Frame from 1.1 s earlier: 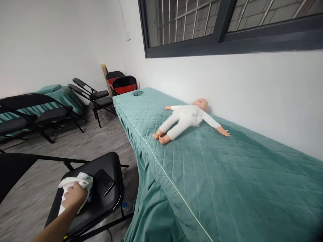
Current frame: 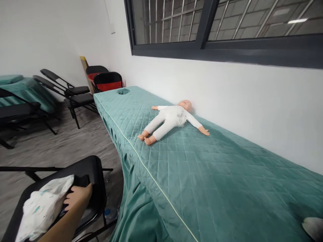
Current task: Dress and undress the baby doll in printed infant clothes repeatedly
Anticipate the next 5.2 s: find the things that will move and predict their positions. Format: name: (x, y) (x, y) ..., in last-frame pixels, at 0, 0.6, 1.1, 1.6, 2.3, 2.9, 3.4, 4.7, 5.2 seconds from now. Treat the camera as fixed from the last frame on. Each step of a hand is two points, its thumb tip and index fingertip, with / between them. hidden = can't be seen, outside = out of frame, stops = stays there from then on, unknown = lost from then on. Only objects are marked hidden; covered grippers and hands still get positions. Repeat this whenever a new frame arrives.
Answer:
black smartphone: (82, 183) (101, 201) (113, 211) (110, 210) (109, 212) (108, 214) (108, 212) (108, 210) (109, 209)
left hand: (92, 180)/(77, 187) (106, 191)/(91, 194) unknown
right hand: (158, 159)/(149, 159) (109, 222)/(120, 190) (109, 211)/(111, 194) (109, 218)/(114, 192) (106, 220)/(113, 193) unknown

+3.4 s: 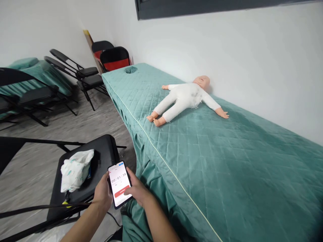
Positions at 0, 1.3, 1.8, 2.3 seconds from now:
right hand: (126, 188)/(126, 168) (127, 185)/(128, 166) (127, 179)/(128, 166) (127, 176)/(128, 165)

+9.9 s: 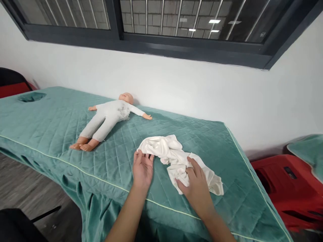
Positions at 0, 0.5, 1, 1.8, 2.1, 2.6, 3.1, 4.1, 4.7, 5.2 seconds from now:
white printed baby shirt: (164, 149) (178, 158) (184, 160) (185, 160) (194, 161) (195, 165) (196, 145) (192, 153) (175, 156) (170, 156)
crumpled printed baby pants: (194, 173) (229, 171) (266, 169) (242, 167) stops
left hand: (143, 149)/(143, 151) (143, 148)/(144, 147) (150, 150)/(148, 145) (153, 151)/(152, 146) (168, 133)/(167, 139) (209, 113)/(195, 126) (170, 126)/(170, 128) (139, 125)/(140, 123) (165, 143)/(170, 143) (158, 137)/(157, 133)

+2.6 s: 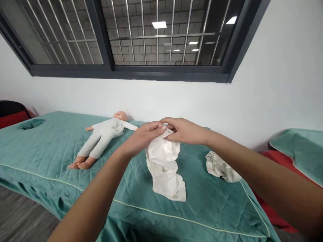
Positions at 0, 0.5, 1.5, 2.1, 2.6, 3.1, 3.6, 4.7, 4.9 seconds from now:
white printed baby shirt: (165, 163) (172, 150) (171, 157) (163, 162) (160, 163) (159, 162) (159, 158) (164, 148) (164, 147)
left hand: (168, 126)/(163, 135) (151, 137)/(152, 138) (127, 139)/(129, 137) (155, 152)/(159, 151) (149, 147)/(148, 144) (148, 147)/(147, 145) (150, 144)/(148, 139) (157, 134)/(153, 131) (159, 137)/(154, 133)
right hand: (166, 136)/(157, 126) (199, 137)/(196, 139) (206, 135)/(203, 135) (161, 153)/(160, 149) (164, 150)/(167, 147) (165, 148)/(168, 145) (167, 144)/(172, 139) (168, 138)/(175, 134) (168, 137)/(175, 134)

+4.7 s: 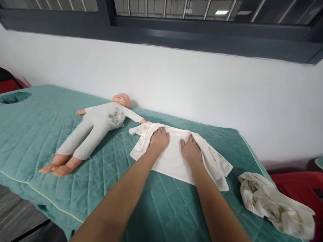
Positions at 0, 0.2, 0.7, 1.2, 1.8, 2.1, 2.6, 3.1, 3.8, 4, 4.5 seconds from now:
white printed baby shirt: (177, 153) (177, 152) (178, 154) (177, 153) (182, 154) (181, 153) (182, 153) (183, 154) (186, 154) stops
left hand: (168, 132)/(163, 127) (171, 137)/(164, 130) (173, 148)/(167, 138) (142, 155)/(143, 145) (139, 131)/(139, 125) (136, 133)/(135, 122) (141, 147)/(140, 138) (126, 152)/(130, 145) (165, 167)/(168, 165) (164, 167)/(166, 164) (161, 162)/(162, 155)
right hand: (183, 139)/(192, 135) (182, 139)/(192, 135) (179, 147)/(188, 140) (168, 188)/(168, 168) (156, 127)/(157, 124) (157, 132)/(151, 125) (159, 130)/(155, 129) (160, 133)/(156, 128) (176, 135)/(169, 130) (177, 134)/(171, 130) (173, 134)/(174, 130)

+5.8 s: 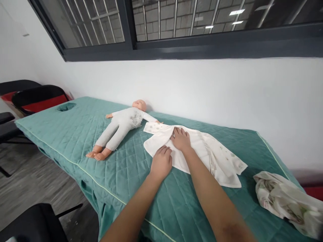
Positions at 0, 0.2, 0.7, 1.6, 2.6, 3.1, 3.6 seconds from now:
left hand: (167, 156)/(173, 152) (167, 154)/(172, 151) (168, 154)/(172, 151) (170, 155)/(174, 151) (172, 157)/(174, 156) (111, 124)/(110, 119) (113, 118)/(116, 120)
right hand: (172, 135)/(174, 127) (171, 137)/(175, 130) (230, 146)/(234, 151) (196, 147)/(195, 139) (192, 141)/(198, 137) (159, 125)/(159, 118) (134, 104)/(145, 103)

